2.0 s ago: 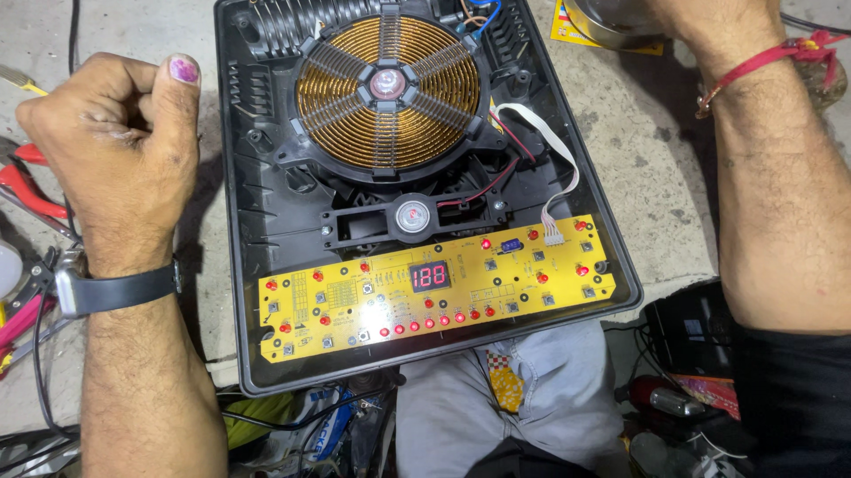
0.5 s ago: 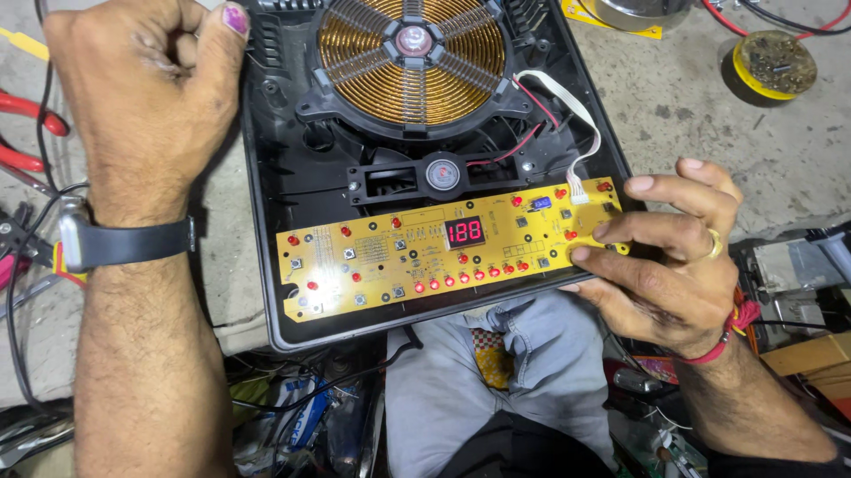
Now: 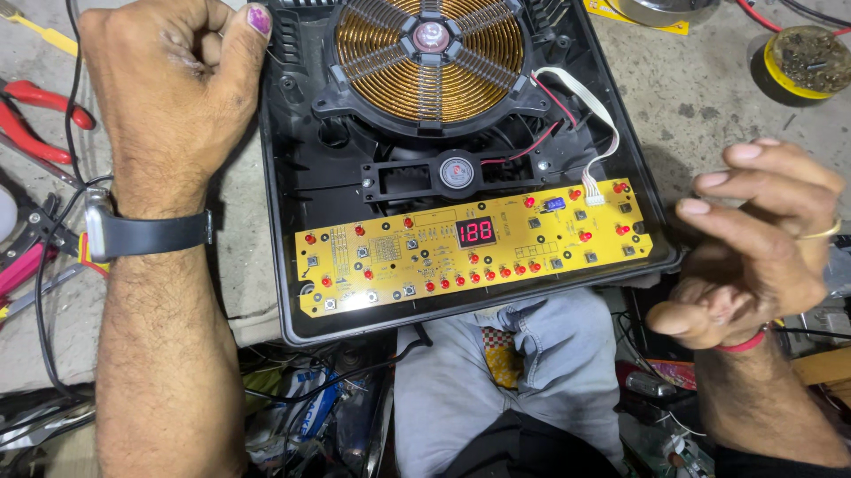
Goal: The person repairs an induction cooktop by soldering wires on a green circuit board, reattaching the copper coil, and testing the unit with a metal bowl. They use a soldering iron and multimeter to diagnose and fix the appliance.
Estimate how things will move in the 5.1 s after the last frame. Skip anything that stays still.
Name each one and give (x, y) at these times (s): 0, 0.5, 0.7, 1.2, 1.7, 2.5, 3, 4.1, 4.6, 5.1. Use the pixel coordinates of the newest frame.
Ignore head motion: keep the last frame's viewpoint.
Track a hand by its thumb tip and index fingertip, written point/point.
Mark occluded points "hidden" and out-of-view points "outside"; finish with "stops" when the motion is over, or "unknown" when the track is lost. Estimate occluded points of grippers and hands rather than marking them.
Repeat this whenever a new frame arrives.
shallow steel bowl: (661, 7) (661, 7) (661, 7) (661, 7) (661, 7) (661, 7) (661, 7) outside outside outside
left hand: (234, 32)/(236, 54) (244, 27)/(233, 50) (244, 26)/(232, 53) (245, 21)/(237, 51) (243, 30)/(236, 52) (247, 30)/(240, 50) (255, 28)/(246, 49) (248, 30)/(235, 48) (250, 17)/(235, 38) (262, 14)/(246, 34)
right hand: (684, 276)/(691, 203) (749, 114)/(700, 105) (732, 113)/(691, 114) (721, 108)/(685, 114) (720, 111)/(682, 116) (672, 118)/(678, 118) (659, 129)/(675, 119) outside outside unknown

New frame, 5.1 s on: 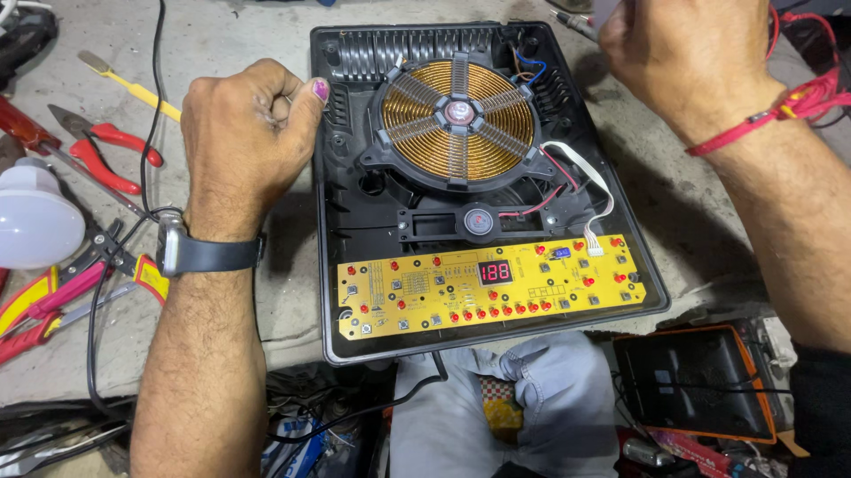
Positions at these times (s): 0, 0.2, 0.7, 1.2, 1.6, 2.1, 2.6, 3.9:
shallow steel bowl: (572, 33) (500, 11) (439, 89) (457, 109) stops
yellow printed card: hidden (490, 63) (408, 114) (472, 177) stops
left hand: (317, 86)/(300, 100) (314, 80)/(299, 92) (317, 76)/(302, 85) (309, 76)/(296, 87) (285, 82)/(272, 93) (279, 87)/(270, 102) (278, 93)/(268, 110) (277, 97)/(268, 112)

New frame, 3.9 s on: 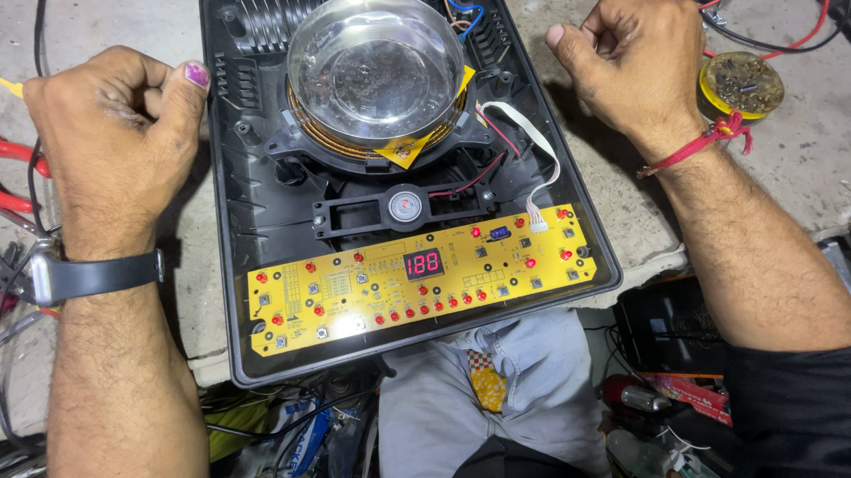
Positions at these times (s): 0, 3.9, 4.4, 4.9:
right hand: (564, 36)/(590, 60) (531, 312)/(541, 280) (521, 307)/(536, 280) (530, 299)/(557, 266)

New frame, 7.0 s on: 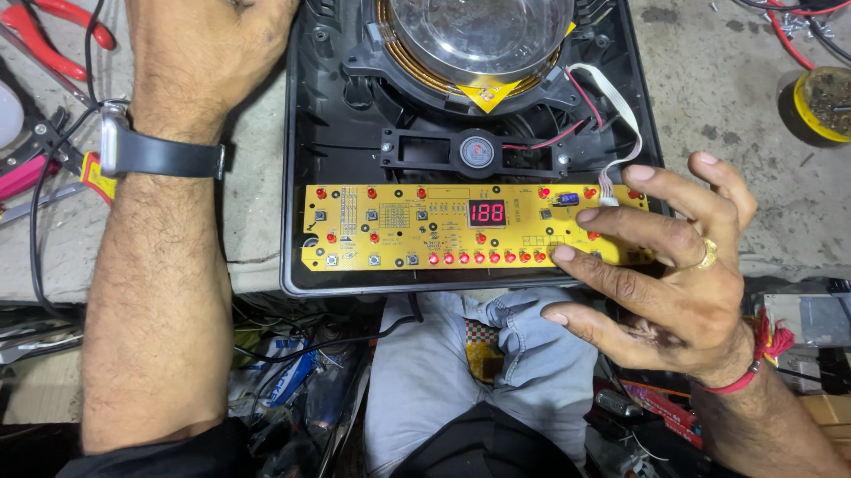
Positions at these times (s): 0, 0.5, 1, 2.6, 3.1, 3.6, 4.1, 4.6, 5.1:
shallow steel bowl: (480, 24) (480, 24) (480, 24) (480, 24) (480, 24) (480, 24) (480, 24) outside outside
right hand: (542, 322)/(564, 259) (541, 331)/(569, 264) (585, 348)/(610, 250) (607, 109)/(623, 110) unknown

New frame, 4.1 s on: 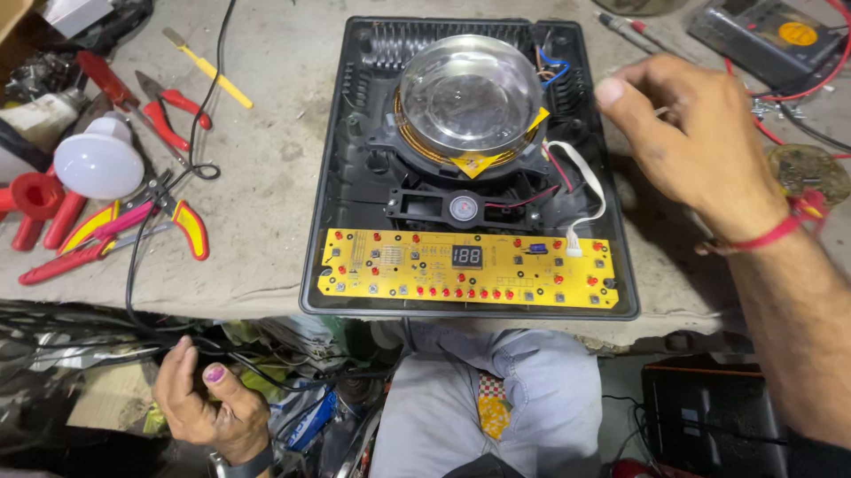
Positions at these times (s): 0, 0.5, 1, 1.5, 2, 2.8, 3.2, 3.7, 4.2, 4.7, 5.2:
shallow steel bowl: (471, 96) (469, 95) (488, 96) (620, 40) (694, 69) (809, 40) (672, 90) stops
yellow printed card: (473, 163) (473, 163) (473, 163) (473, 163) (518, 111) (681, 99) (628, 117) stops
copper induction coil in black frame: (436, 154) (436, 154) (436, 154) (436, 154) (436, 154) (436, 154) (436, 154) (457, 111) (454, 110) (467, 88) (479, 46)
left hand: (208, 361)/(192, 350) (262, 164)/(260, 166) (362, 92)/(354, 88) (407, 96)/(392, 86) (496, 179)/(471, 115) (663, 164)/(648, 147) (512, 106)/(509, 67) (367, 147)/(375, 130) (361, 142)/(369, 123) (361, 123)/(382, 80) (371, 69)/(382, 40)
right hand: (608, 102)/(620, 97) (512, 108)/(544, 92) (534, 108)/(549, 100) (667, 56)/(685, 48) (735, 73)/(743, 76) (840, 54)/(841, 69) (739, 85)/(752, 96) (654, 91)/(672, 101) (611, 139)/(624, 152) (602, 189)/(608, 164) (576, 135)/(571, 121)

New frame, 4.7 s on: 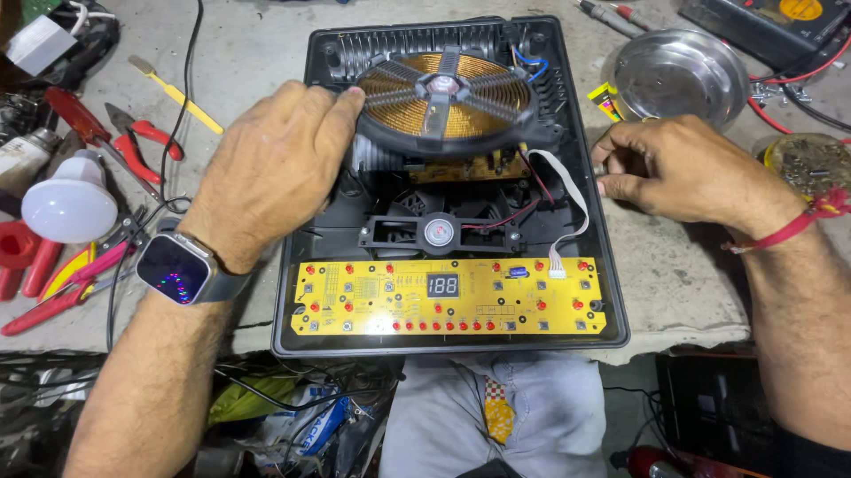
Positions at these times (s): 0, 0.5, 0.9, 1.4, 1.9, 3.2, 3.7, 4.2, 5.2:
copper induction coil in black frame: (443, 93) (453, 48) (453, 60) (452, 65) (442, 54) (446, 59) (445, 58) (449, 69) (411, 35)
left hand: (334, 140)/(351, 92) (339, 81)/(346, 50) (343, 86)/(347, 55) (357, 83)/(350, 56) (344, 78)/(337, 55) (349, 78)/(345, 56) (351, 75)/(346, 53) (365, 89)/(358, 54) (312, 70)/(318, 49)
right hand: (600, 184)/(605, 155) (566, 132)/(560, 117) (518, 143)/(513, 123) (529, 148)/(532, 131) (552, 145)/(532, 124) (526, 119)/(525, 116) (485, 174)/(501, 154) (480, 177)/(499, 164) (549, 138)/(554, 123)

